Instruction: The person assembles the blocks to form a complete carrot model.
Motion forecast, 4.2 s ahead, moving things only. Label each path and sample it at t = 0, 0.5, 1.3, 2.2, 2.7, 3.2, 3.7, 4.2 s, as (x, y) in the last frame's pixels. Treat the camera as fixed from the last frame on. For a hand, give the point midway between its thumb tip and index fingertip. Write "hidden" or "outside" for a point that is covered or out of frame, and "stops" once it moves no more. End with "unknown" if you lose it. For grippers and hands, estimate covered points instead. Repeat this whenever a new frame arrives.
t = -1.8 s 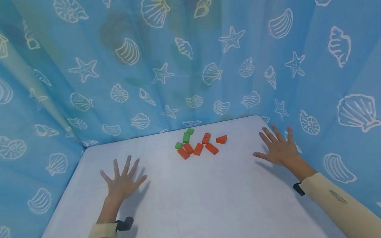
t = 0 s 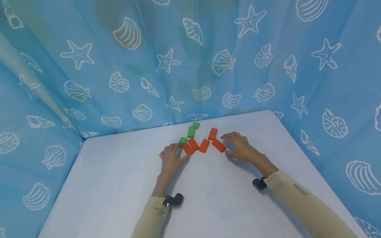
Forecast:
orange rectangular block: (188, 149) (189, 152) (187, 175) (186, 175) (187, 174) stops
orange rectangular block: (219, 145) (219, 146) (219, 145) (217, 157) (212, 167) (203, 171) (198, 170) (195, 170)
left hand: (189, 148) (191, 151) (189, 173) (189, 173) (189, 173) stops
right hand: (225, 144) (222, 144) (221, 144) (220, 157) (214, 167) (206, 171) (200, 171) (198, 168)

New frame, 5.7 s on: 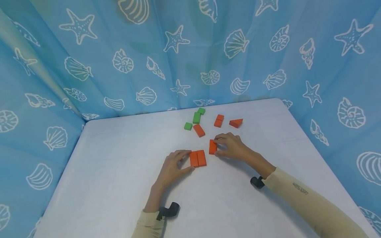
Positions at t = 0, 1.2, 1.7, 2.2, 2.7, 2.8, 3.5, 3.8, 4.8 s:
orange rectangular block: (213, 147) (208, 157) stops
orange square block: (218, 123) (218, 123) (218, 123) (218, 123) (220, 132) (220, 136) (222, 155) (222, 161) (210, 173)
right hand: (216, 146) (212, 156) (215, 140) (221, 124) (223, 135) (223, 138) (226, 158) (226, 163) (215, 175)

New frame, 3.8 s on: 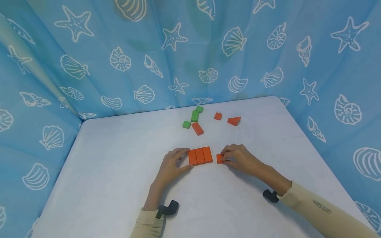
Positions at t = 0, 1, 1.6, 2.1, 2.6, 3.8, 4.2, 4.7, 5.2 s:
orange square block: (220, 159) (209, 172) (199, 170) stops
orange square block: (218, 116) (218, 116) (218, 116) (218, 116) (218, 116) (219, 131) (221, 143) (222, 159) (214, 168)
right hand: (224, 161) (214, 173) (205, 171) (203, 168) (215, 131) (221, 132) (222, 144) (224, 160) (217, 169)

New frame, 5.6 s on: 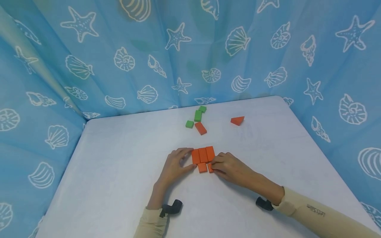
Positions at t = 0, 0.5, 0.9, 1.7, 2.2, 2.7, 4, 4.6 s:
orange rectangular block: (201, 128) (201, 128) (201, 128) (200, 128) (213, 134) (229, 150) (210, 178) (207, 175)
right hand: (215, 168) (212, 168) (211, 160) (204, 131) (219, 136) (235, 152) (216, 177) (215, 172)

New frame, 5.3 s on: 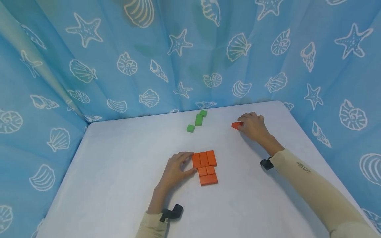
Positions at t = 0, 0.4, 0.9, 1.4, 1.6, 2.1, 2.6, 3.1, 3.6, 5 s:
orange triangular block: (238, 125) (237, 133) (237, 155) (231, 180) (223, 186) (211, 187) stops
green rectangular block: (199, 120) (199, 120) (199, 120) (199, 120) (199, 120) (199, 120) (199, 120) (199, 120) (200, 121) (202, 146)
right hand: (239, 124) (240, 132) (240, 154) (234, 179) (227, 185) (215, 186) (214, 169) (207, 123) (204, 120) (204, 144)

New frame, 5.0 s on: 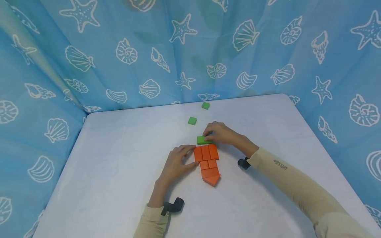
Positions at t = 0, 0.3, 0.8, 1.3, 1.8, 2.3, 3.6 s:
green square block: (192, 120) (192, 120) (192, 120) (191, 124) (191, 132) (192, 137) (192, 138)
green square block: (205, 105) (205, 105) (205, 105) (205, 105) (205, 105) (205, 105) (206, 113)
right hand: (206, 139) (205, 141) (201, 121) (196, 123) (194, 132) (195, 136) (211, 117)

